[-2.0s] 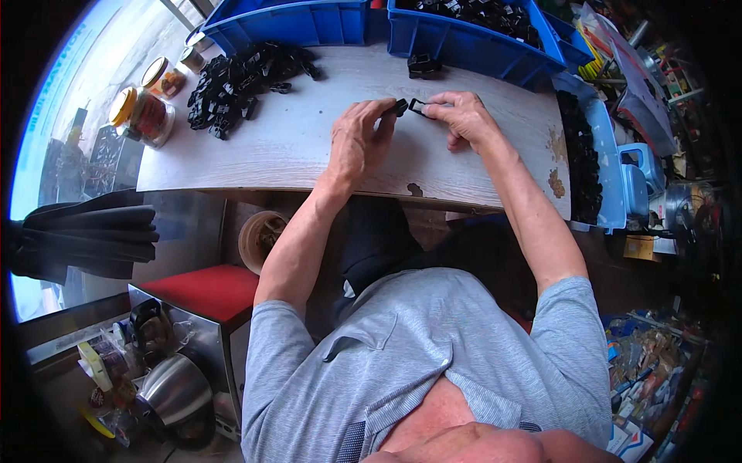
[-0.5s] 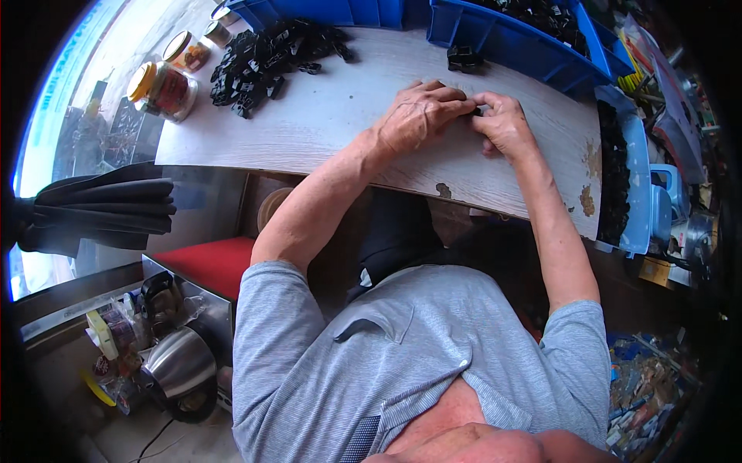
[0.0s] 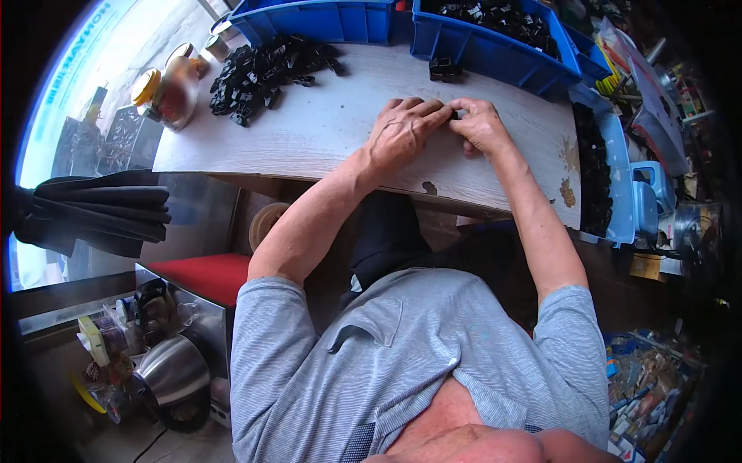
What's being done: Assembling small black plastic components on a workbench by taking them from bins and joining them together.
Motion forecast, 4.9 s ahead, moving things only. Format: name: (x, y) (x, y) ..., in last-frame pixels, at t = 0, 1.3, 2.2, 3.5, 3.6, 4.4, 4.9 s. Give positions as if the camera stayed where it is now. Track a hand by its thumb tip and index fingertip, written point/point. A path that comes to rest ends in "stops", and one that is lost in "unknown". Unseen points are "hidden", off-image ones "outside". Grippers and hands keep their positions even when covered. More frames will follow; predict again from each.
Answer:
black plastic housing: (454, 115) (524, 98) hidden hidden hidden hidden hidden
small black plastic insert: (304, 81) (353, 91) (399, 103) hidden hidden hidden hidden
black plastic housing: (445, 75) (445, 75) (443, 74) (450, 109) (448, 109) hidden hidden
left hand: (431, 126)/(452, 106) (337, 98)/(342, 90) (387, 118)/(393, 99) (432, 122)/(451, 101) (431, 122)/(449, 101) (363, 117)/(378, 81) (363, 118)/(380, 83)
right hand: (447, 123)/(444, 109) (523, 105)/(527, 106) (444, 82)/(449, 73) (454, 118)/(450, 103) (453, 118)/(448, 104) (545, 105)/(549, 106) (453, 77)/(465, 66)

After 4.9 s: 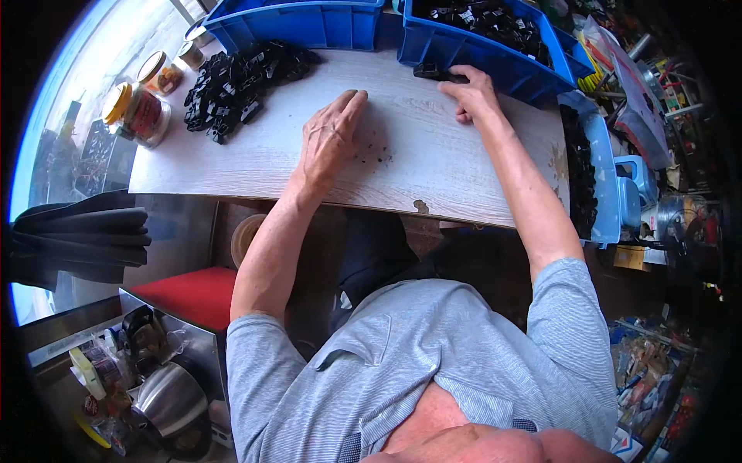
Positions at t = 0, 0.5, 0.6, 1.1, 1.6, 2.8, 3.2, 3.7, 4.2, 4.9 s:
small black plastic insert: hidden hidden hidden (363, 102) (350, 108) (350, 108) (360, 104) (430, 125) hidden hidden
black plastic housing: (457, 79) (450, 77) (449, 78) (444, 100) (438, 125) (439, 131) (437, 130) (439, 134) (451, 133) (453, 140)
black plastic housing: (428, 72) (428, 72) (428, 72) hidden hidden (430, 116) (428, 102) stops
left hand: (346, 131)/(364, 93) (354, 121)/(363, 96) (354, 118)/(363, 95) (353, 118)/(360, 94) (426, 123)/(439, 109) (414, 114)/(434, 100) (348, 118)/(353, 93) (413, 128)/(428, 115) (424, 144)/(452, 125) (428, 143)/(453, 132)
right hand: (440, 84)/(452, 71) (433, 81)/(445, 73) (433, 81)/(444, 74) (455, 102)/(461, 111) (450, 120)/(453, 127) (448, 134)/(451, 139) (447, 132)/(454, 130) (442, 146)/(441, 132) (450, 147)/(444, 134) (447, 151)/(441, 135)

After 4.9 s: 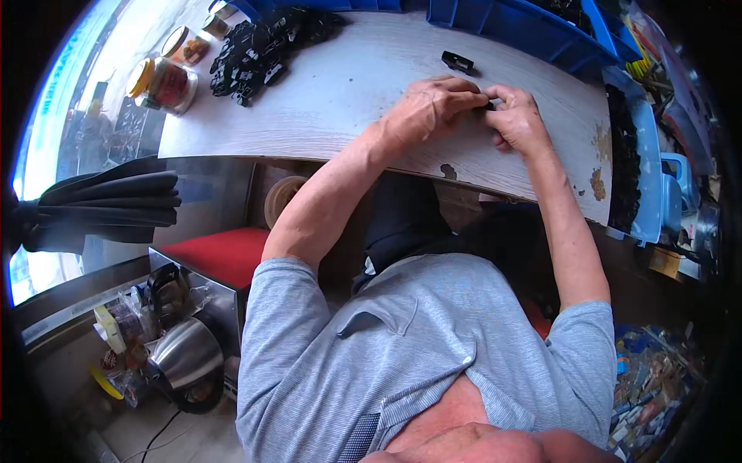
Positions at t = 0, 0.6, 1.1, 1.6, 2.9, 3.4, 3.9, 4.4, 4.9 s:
black plastic housing: (489, 105) (478, 99) (480, 94) (499, 87) hidden hidden hidden hidden hidden
black plastic housing: (459, 63) (459, 63) (459, 63) (459, 63) (446, 61) (450, 71) (452, 76) (455, 81) hidden
small black plastic insert: hidden hidden hidden (338, 62) (425, 58) (446, 73) hidden hidden hidden
left hand: (462, 107)/(489, 96) (448, 98)/(464, 79) (297, 77)/(294, 60) (314, 67)/(326, 44) (419, 68)/(416, 55) (435, 76)/(443, 64) (433, 92)/(452, 73) (425, 92)/(431, 66) (421, 92)/(430, 76)
right hand: (483, 116)/(477, 100) (481, 108)/(482, 97) (478, 104)/(486, 94) (499, 95)/(504, 93) (446, 72)/(461, 78) (453, 86)/(452, 64) (453, 88)/(454, 74) (456, 90)/(458, 81) (615, 118)/(616, 123)

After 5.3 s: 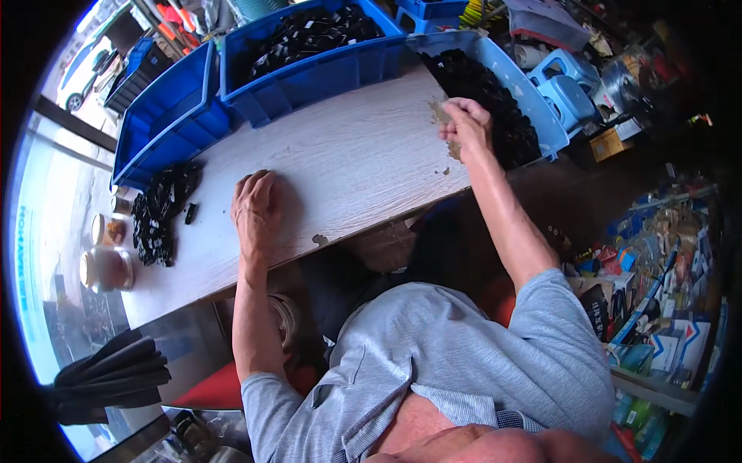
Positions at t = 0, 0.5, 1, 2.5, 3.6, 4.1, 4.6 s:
left hand: (273, 188)/(273, 176) (267, 191)/(267, 178) (259, 194)/(257, 181) (252, 187)/(251, 179) stops
right hand: (443, 103)/(445, 102) (433, 117)/(434, 116) (432, 116)/(433, 115) (431, 119)/(430, 119) stops

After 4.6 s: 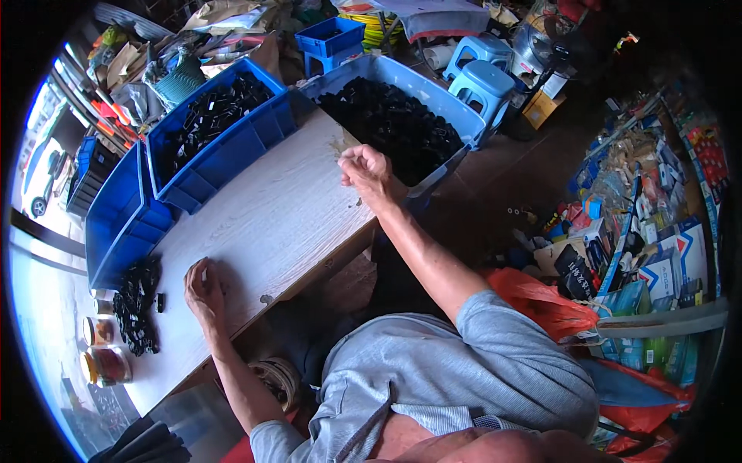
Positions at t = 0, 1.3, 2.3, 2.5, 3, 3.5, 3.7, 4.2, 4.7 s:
handful of black plastic parts: hidden hidden hidden hidden (201, 117) (174, 118) (181, 150) (235, 192) (219, 218)
left hand: (209, 267)/(204, 260) (198, 157)/(182, 138) (230, 129)/(226, 105) (227, 130)/(224, 104) (216, 123)/(202, 104) (193, 122)/(169, 111) (199, 151)/(173, 136) (246, 197)/(224, 175) (220, 227)/(211, 218)
right hand: (339, 160)/(342, 158) (344, 134)/(347, 133) (350, 135)/(352, 136) (349, 133)/(352, 135) (343, 136)/(346, 137) stops

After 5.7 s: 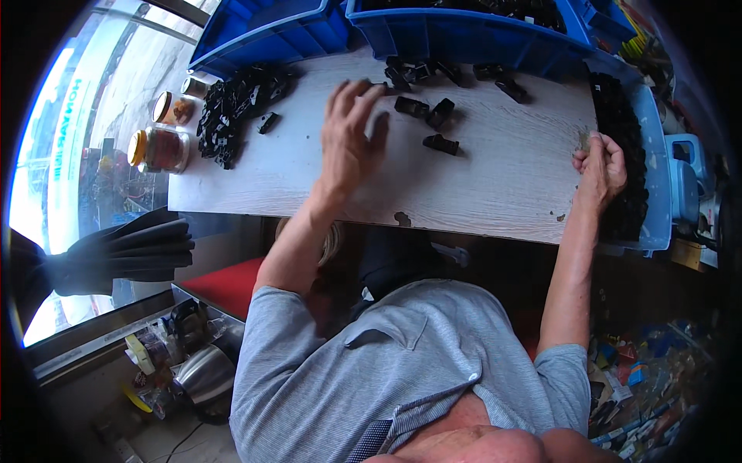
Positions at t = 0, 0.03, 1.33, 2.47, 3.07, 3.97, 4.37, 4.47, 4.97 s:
handful of black plastic parts: hidden hidden hidden hidden hidden (469, 2) outside outside outside
left hand: (392, 122)/(393, 92) (386, 118)/(387, 88) (440, 72)/(444, 48) (473, 76)/(477, 53) (503, 22)/outside (467, 12)/outside outside outside outside
right hand: (593, 132)/(594, 134) (593, 132)/(593, 134) (590, 131)/(590, 132) (589, 132)/(589, 133) (588, 136)/(587, 137) (575, 126)/(577, 133) (579, 129)/(581, 131) stops

